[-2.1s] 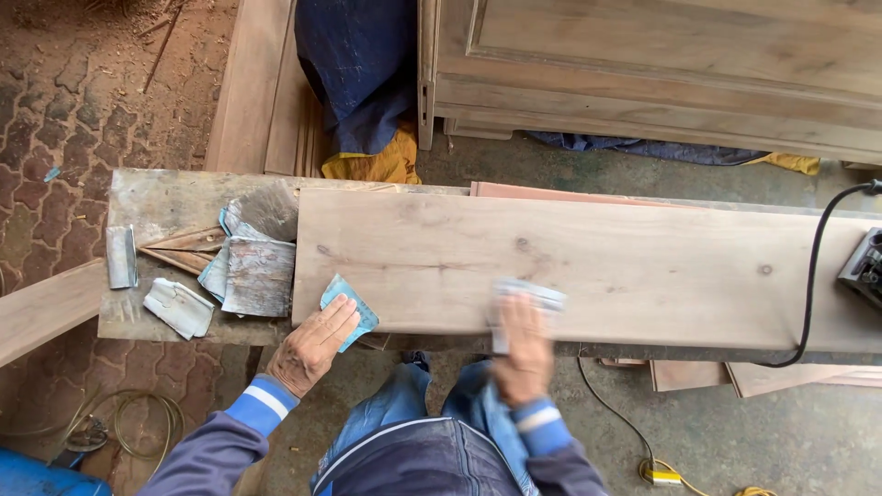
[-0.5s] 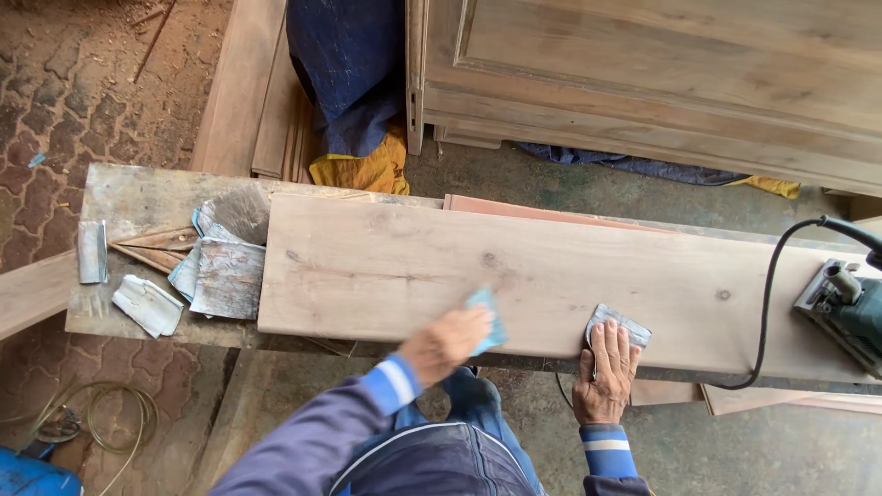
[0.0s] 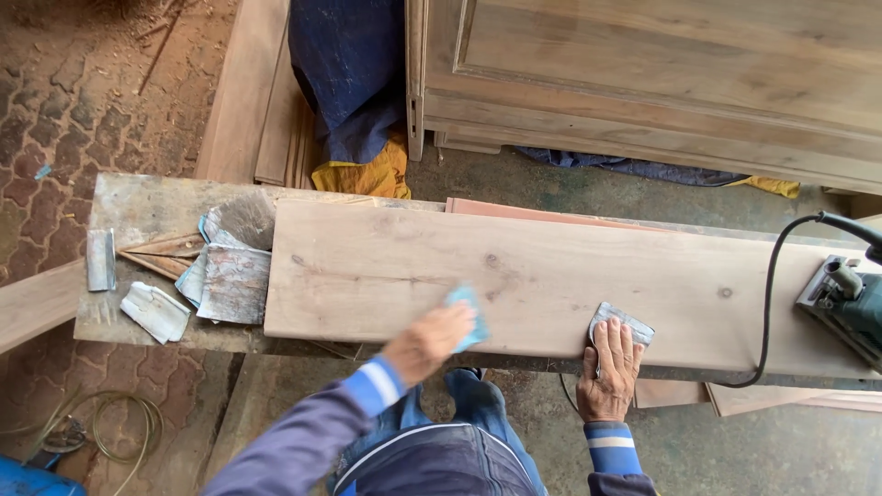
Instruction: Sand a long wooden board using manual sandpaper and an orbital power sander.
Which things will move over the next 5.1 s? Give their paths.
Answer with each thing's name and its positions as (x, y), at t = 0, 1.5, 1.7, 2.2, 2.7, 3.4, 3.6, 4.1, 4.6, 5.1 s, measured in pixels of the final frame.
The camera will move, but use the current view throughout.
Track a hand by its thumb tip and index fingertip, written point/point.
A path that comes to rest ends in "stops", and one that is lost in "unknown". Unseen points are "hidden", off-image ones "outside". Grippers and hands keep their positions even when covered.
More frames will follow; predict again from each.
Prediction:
blue sandpaper piece: (466, 318) (210, 385) (206, 383) (195, 395) (190, 368) (312, 311) stops
grey-white folded sandpaper piece: (620, 331) (312, 315) (431, 321) (308, 306) (277, 270) (426, 221) (584, 247) (560, 240) (391, 241) (453, 302)
left hand: (455, 333)/(470, 319) (230, 396)/(218, 382) (228, 395)/(216, 381) (216, 410)/(202, 395) (210, 384)/(198, 367) (317, 340)/(316, 312) (320, 337)/(323, 309) (319, 338)/(323, 311) (315, 338)/(320, 311) (324, 327)/(325, 307)
right hand: (590, 346)/(600, 321) (354, 360)/(310, 343) (452, 359)/(406, 346) (342, 342)/(298, 332) (293, 313)/(271, 282) (419, 264)/(406, 223) (530, 260)/(550, 226) (512, 262)/(526, 229) (380, 278)/(383, 239) (435, 329)/(452, 292)

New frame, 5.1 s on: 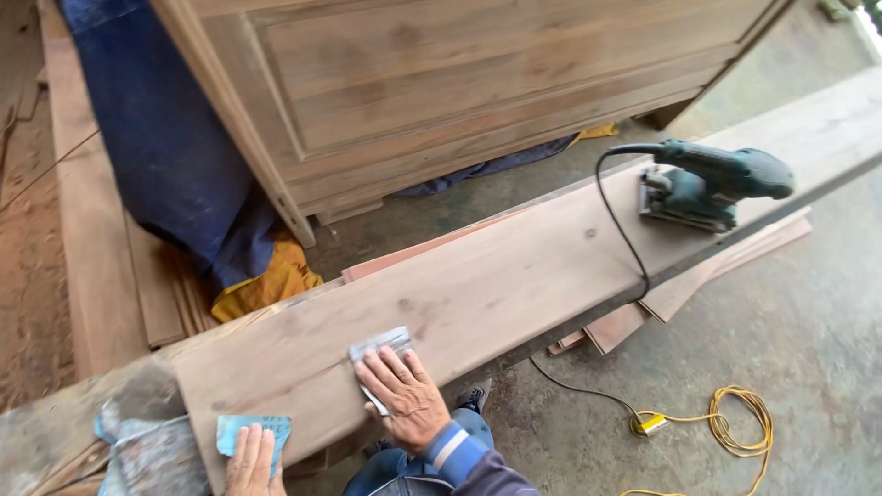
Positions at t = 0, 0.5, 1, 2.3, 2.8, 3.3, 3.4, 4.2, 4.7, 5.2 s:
blue sandpaper piece: (254, 440) (342, 368) (354, 346) (285, 322) (406, 289) (423, 328) (361, 366) outside (276, 380) (591, 232)
grey-white folded sandpaper piece: (382, 357) (511, 261) (560, 200) hidden hidden (503, 256) (430, 279) (245, 453) (546, 439) (734, 431)
left hand: (276, 451)/(266, 431) (365, 380)/(354, 362) (389, 356)/(378, 335) (311, 331)/(294, 315) (420, 303)/(403, 286) (430, 345)/(426, 328) (372, 384)/(365, 368) outside (297, 395)/(285, 379) (590, 249)/(595, 228)
right hand: (378, 389)/(376, 348) (494, 287)/(496, 254) (544, 234)/(550, 206) unknown

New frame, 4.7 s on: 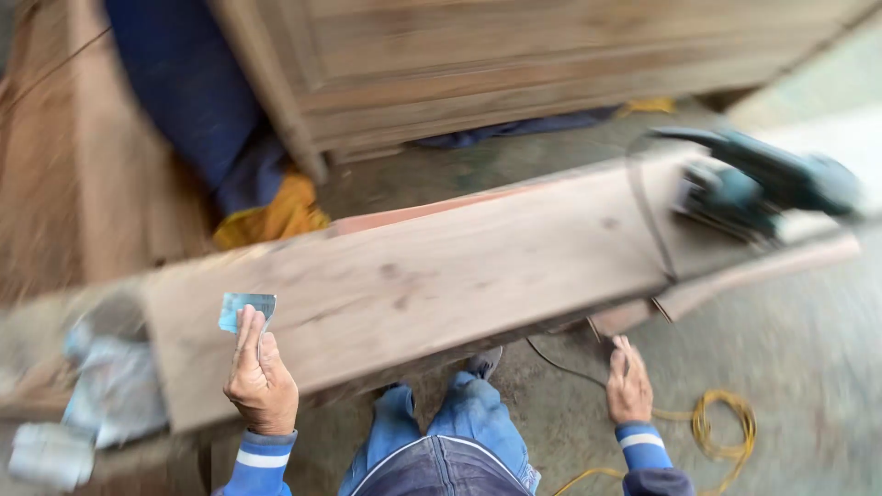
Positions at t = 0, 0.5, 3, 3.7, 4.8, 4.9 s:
blue sandpaper piece: (247, 313) (627, 255) (359, 316) (570, 288) (657, 300) (738, 291)
grey-white folded sandpaper piece: (507, 449) outside hidden (802, 272) (859, 246) (857, 249)
teal orbital power sander: (755, 186) (755, 186) (435, 277) (471, 290) stops
left hand: (265, 334)/(256, 314) (619, 273)/(632, 251) (366, 355)/(348, 304) (579, 304)/(578, 290) (659, 315)/(666, 292) (726, 311)/(735, 286)
right hand: (613, 354)/(619, 333) outside/(704, 494) unknown

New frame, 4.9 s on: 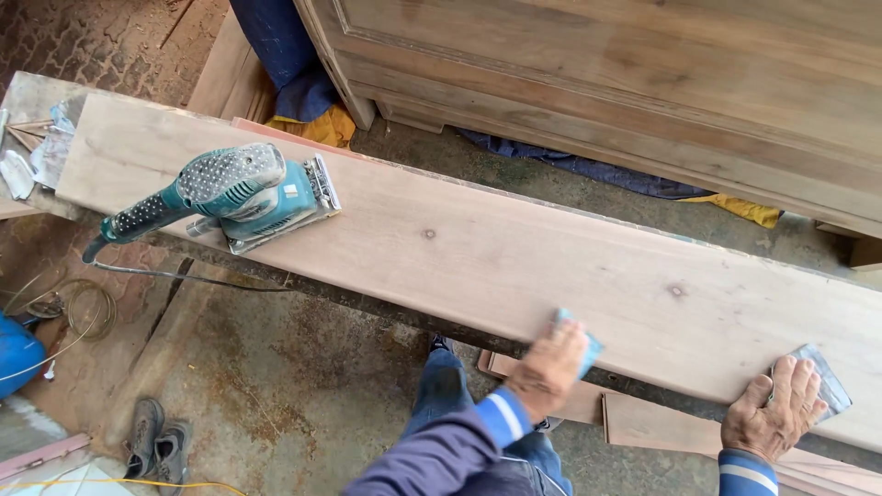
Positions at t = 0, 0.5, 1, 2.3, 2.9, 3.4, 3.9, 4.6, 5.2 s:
blue sandpaper piece: (576, 342) (542, 332) (372, 280) (598, 355) (362, 258) (582, 261) (384, 213) (659, 277) (689, 281)
grey-white folded sandpaper piece: (817, 383) (813, 375) (816, 380) (816, 385) (650, 290) (733, 336) (530, 246) (771, 338) (774, 337)
left hand: (558, 360)/(568, 332) (528, 345)/(535, 322) (397, 301)/(391, 278) (574, 362)/(585, 343) (356, 282)/(371, 251) (557, 276)/(574, 249) (383, 240)/(394, 208) (633, 293)/(652, 268) (659, 301)/(677, 278)
right hand: (764, 379)/(783, 363) (772, 385)/(791, 369) (766, 379)/(786, 363) (762, 379)/(784, 363) (607, 310)/(611, 282) (682, 327)/(716, 313) (518, 283)/(510, 239) (722, 328)/(751, 314) (723, 325)/(753, 313)

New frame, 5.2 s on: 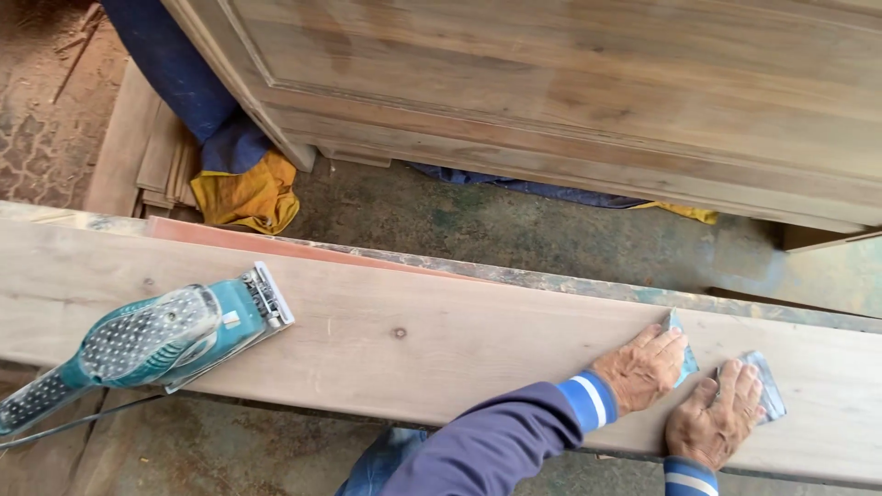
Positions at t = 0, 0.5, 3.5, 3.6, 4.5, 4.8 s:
blue sandpaper piece: (677, 349) (376, 256) (509, 396) (402, 358) (661, 367) (392, 299)
grey-white folded sandpaper piece: (758, 387) (755, 378) hidden hidden (847, 415) (840, 412)
left hand: (650, 371)/(664, 345) (402, 282)/(391, 254) (481, 403)/(478, 382) (413, 382)/(410, 356) (629, 373)/(634, 351) (433, 317)/(429, 295)

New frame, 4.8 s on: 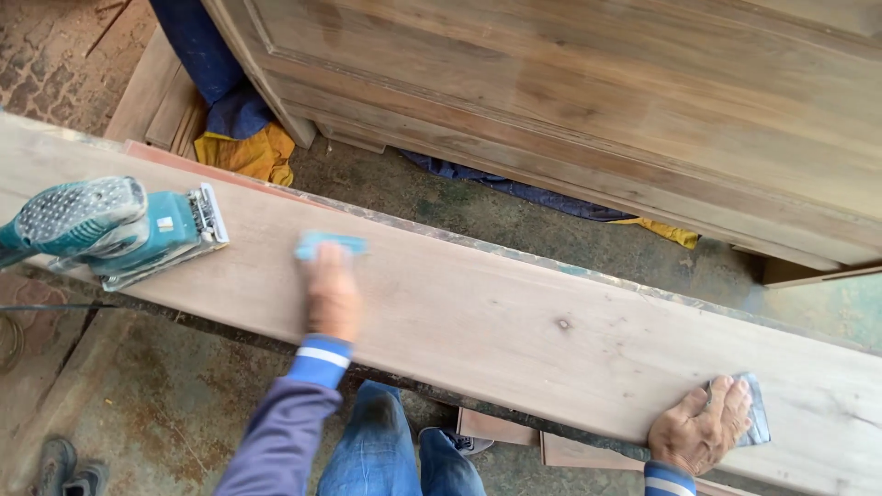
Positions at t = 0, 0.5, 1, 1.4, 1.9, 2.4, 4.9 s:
blue sandpaper piece: (329, 248) (548, 321) (688, 352) (271, 268) (266, 271) (267, 271) (274, 286)
grey-white folded sandpaper piece: (741, 409) (742, 410) (754, 408) (730, 416) (569, 313) (407, 256) (632, 415)
left hand: (367, 272)/(366, 250) (539, 341)/(547, 317) (673, 371)/(689, 356) (284, 293)/(292, 267) (250, 298)/(276, 272) (249, 297)/(272, 272) (273, 313)/(288, 310)
right hand: (699, 388)/(727, 380) (696, 389)/(725, 377) (703, 391)/(729, 378) (675, 378)/(698, 370) (516, 316)/(531, 291) (398, 291)/(399, 247) (598, 408)/(619, 398)

